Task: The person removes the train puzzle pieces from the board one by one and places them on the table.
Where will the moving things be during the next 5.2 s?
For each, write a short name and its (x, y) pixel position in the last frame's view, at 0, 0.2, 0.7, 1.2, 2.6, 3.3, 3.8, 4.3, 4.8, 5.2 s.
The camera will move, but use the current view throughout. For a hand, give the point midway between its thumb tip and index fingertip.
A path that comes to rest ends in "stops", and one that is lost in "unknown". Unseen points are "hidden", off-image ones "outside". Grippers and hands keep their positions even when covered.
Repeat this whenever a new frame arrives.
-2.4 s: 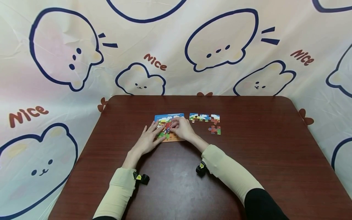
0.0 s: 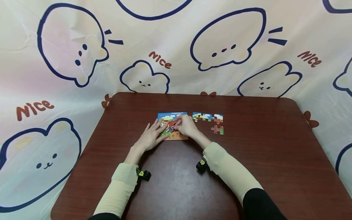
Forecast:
red train body puzzle piece: (172, 125) (173, 125) (172, 125) (172, 125) (203, 126) (205, 125) stops
right hand: (170, 124) (171, 123) (171, 122) (171, 124) (202, 124) (205, 126) (207, 126) (205, 121) (184, 121) (167, 124)

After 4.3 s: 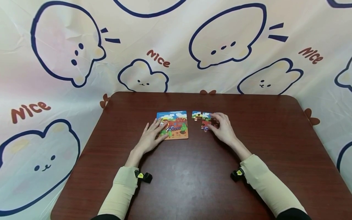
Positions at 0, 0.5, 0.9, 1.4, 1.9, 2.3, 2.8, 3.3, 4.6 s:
train face puzzle piece: (163, 124) (163, 124) (163, 124) (163, 124) (165, 124) (165, 124) (169, 118) (184, 115) (195, 125)
right hand: (205, 120) (184, 121) (166, 123) (163, 126) (164, 121) (164, 123) (168, 119) (184, 115) (194, 126)

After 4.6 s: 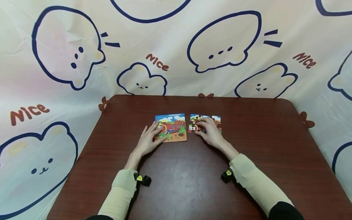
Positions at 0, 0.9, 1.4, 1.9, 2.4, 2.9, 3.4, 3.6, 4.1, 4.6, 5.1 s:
cactus and rock corner puzzle piece: (181, 134) (181, 134) (181, 134) (180, 133) (181, 133) (181, 134) (186, 134) (191, 135) (205, 139) (214, 140) (216, 140)
right hand: (192, 128) (176, 133) (175, 134) (175, 134) (174, 133) (174, 132) (180, 133) (186, 135) (201, 139) (209, 140) (211, 139)

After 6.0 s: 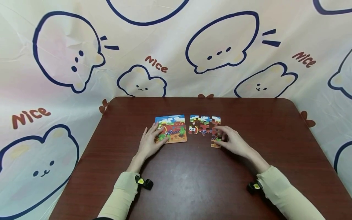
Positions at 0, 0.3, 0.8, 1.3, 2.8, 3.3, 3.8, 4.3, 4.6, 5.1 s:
train wheels and sand puzzle piece: (173, 138) (173, 138) (173, 138) (173, 138) (171, 137) (170, 136) (170, 135) (178, 136) (186, 137) (198, 139)
right hand: (211, 135) (203, 134) (185, 133) (170, 131) (168, 136) (166, 134) (166, 133) (176, 135) (184, 137) (197, 138)

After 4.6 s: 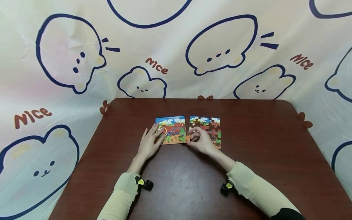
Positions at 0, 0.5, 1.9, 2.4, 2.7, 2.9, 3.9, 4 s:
train wheels and sand puzzle piece: (186, 138) (198, 139) (204, 142) (204, 142) (203, 142) (203, 142) hidden hidden
right hand: (184, 138) (196, 139) (203, 142) (203, 138) (201, 136) (198, 135) (169, 132) (168, 132)

